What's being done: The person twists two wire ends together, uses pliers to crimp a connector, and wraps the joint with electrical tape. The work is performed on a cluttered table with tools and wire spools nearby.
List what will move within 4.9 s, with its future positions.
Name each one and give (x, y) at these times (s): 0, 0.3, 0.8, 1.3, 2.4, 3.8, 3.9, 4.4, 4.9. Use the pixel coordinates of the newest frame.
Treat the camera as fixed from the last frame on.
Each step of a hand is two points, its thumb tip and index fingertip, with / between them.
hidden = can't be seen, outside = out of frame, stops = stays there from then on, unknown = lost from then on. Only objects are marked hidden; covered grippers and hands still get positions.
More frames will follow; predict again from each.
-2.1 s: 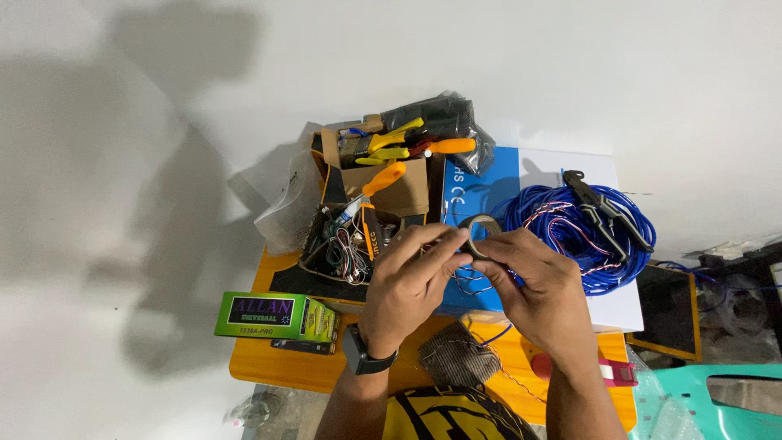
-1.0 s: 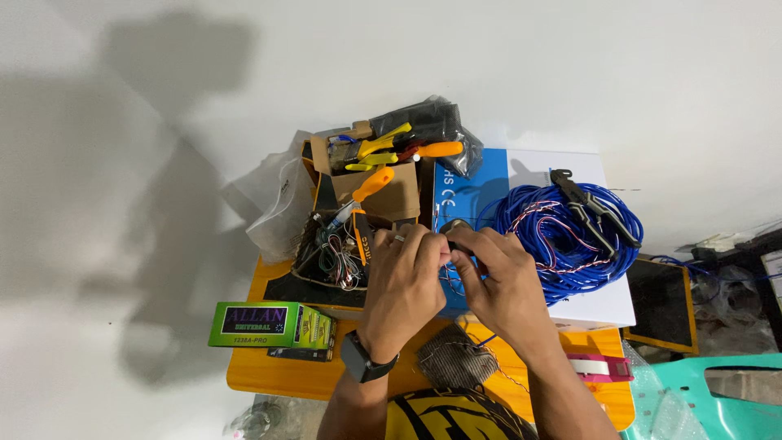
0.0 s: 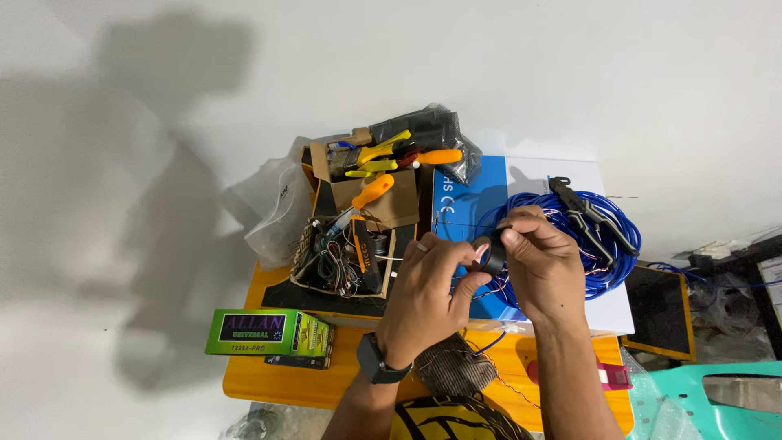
roll of black electrical tape: (487, 253) (471, 260) (485, 258) (477, 265) (460, 271) (310, 299) (305, 297) (304, 297) (349, 293)
orange and black utility knife: (364, 251) (364, 251) (364, 251) (364, 251) (364, 251) (337, 236) (338, 236) (343, 249) (373, 226)
twisted red, white and black wires: (495, 288) (494, 283) (496, 284) (494, 281) (483, 276) (402, 274) (399, 274) (417, 278) (393, 278)
left hand: (488, 277)/(474, 257) (483, 272)/(468, 250) (490, 277)/(479, 229) (485, 279)/(476, 245) (468, 290)/(468, 260) (310, 274)/(312, 252) (304, 272)/(308, 254) (307, 267)/(309, 253) (345, 274)/(345, 259)
right hand: (507, 237)/(507, 229) (511, 232)/(510, 226) (518, 213)/(516, 214) (510, 220)/(510, 217) (486, 216)/(484, 213) (347, 266)/(371, 232) (350, 266)/(370, 231) (361, 257)/(367, 248) (398, 229)/(388, 214)

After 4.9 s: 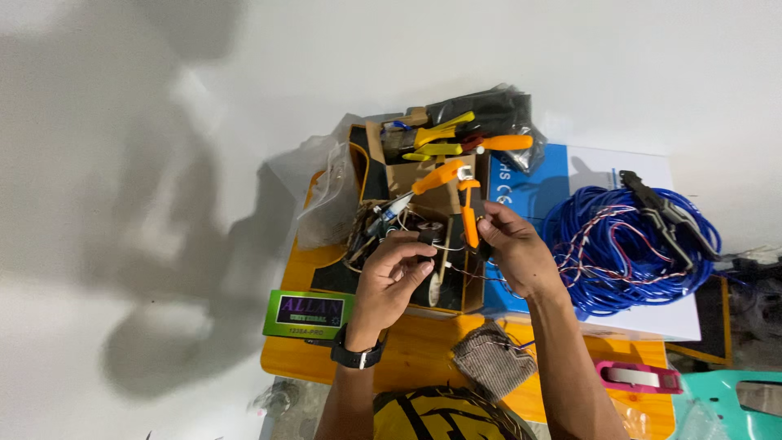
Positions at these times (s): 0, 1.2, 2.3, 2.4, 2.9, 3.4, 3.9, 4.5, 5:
roll of black electrical tape: (436, 287) (501, 315) (491, 303) (490, 302) (485, 302) (492, 311) (502, 316) (507, 320) (510, 322)
orange and black utility knife: (472, 220) (574, 218) (568, 226) (577, 223) (561, 227) (533, 253) stops
twisted red, white and black wires: (485, 276) (546, 287) (549, 285) (547, 284) (539, 285) (519, 273) (519, 276) (527, 281) (529, 280)
left hand: (431, 267)/(433, 251) (515, 275)/(524, 252) (499, 256)/(490, 212) (500, 258)/(493, 214) (494, 252)/(491, 219) (506, 262)/(502, 218) (519, 270)/(515, 220) (527, 273)/(521, 222) (528, 274)/(527, 224)
right hand: (482, 223)/(471, 206) (548, 276)/(539, 220) (578, 254)/(560, 235) (582, 257)/(556, 221) (560, 263)/(544, 244) (517, 268)/(511, 248) (511, 269)/(508, 246) (515, 268)/(508, 238) (509, 267)/(504, 239)

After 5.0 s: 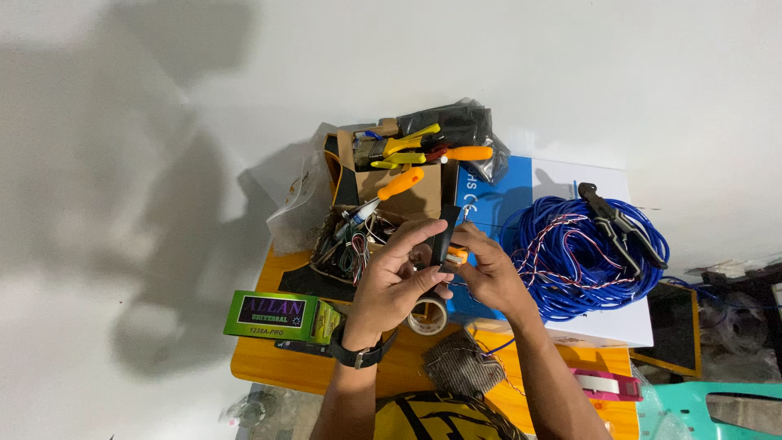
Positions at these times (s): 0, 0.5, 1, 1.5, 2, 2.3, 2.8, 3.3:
roll of black electrical tape: (428, 317) (425, 319) (411, 317) (351, 288) (338, 297) (341, 301) (381, 303) (390, 278)
orange and black utility knife: (457, 255) (454, 256) (443, 254) (422, 234) (383, 238) (380, 238) (396, 243) (396, 243)
twisted red, white and black wires: (455, 279) (454, 280) (442, 276) (401, 262) (448, 278) (450, 277) (424, 272) (436, 259)
strip of black tape: hidden hidden hidden (329, 224) (331, 223) (343, 223) (404, 243) (424, 185)
left hand: (445, 272)/(446, 224) (445, 275)/(442, 225) (434, 275)/(429, 222) (349, 246)/(327, 204) (342, 260)/(315, 209) (350, 261)/(323, 203) (398, 274)/(380, 204) (401, 248)/(384, 184)
right hand: (444, 267)/(437, 240) (448, 266)/(437, 241) (437, 266)/(429, 243) (429, 255)/(429, 225) (392, 256)/(389, 226) (385, 246)/(382, 226) (412, 230)/(407, 224) (432, 180)/(434, 175)

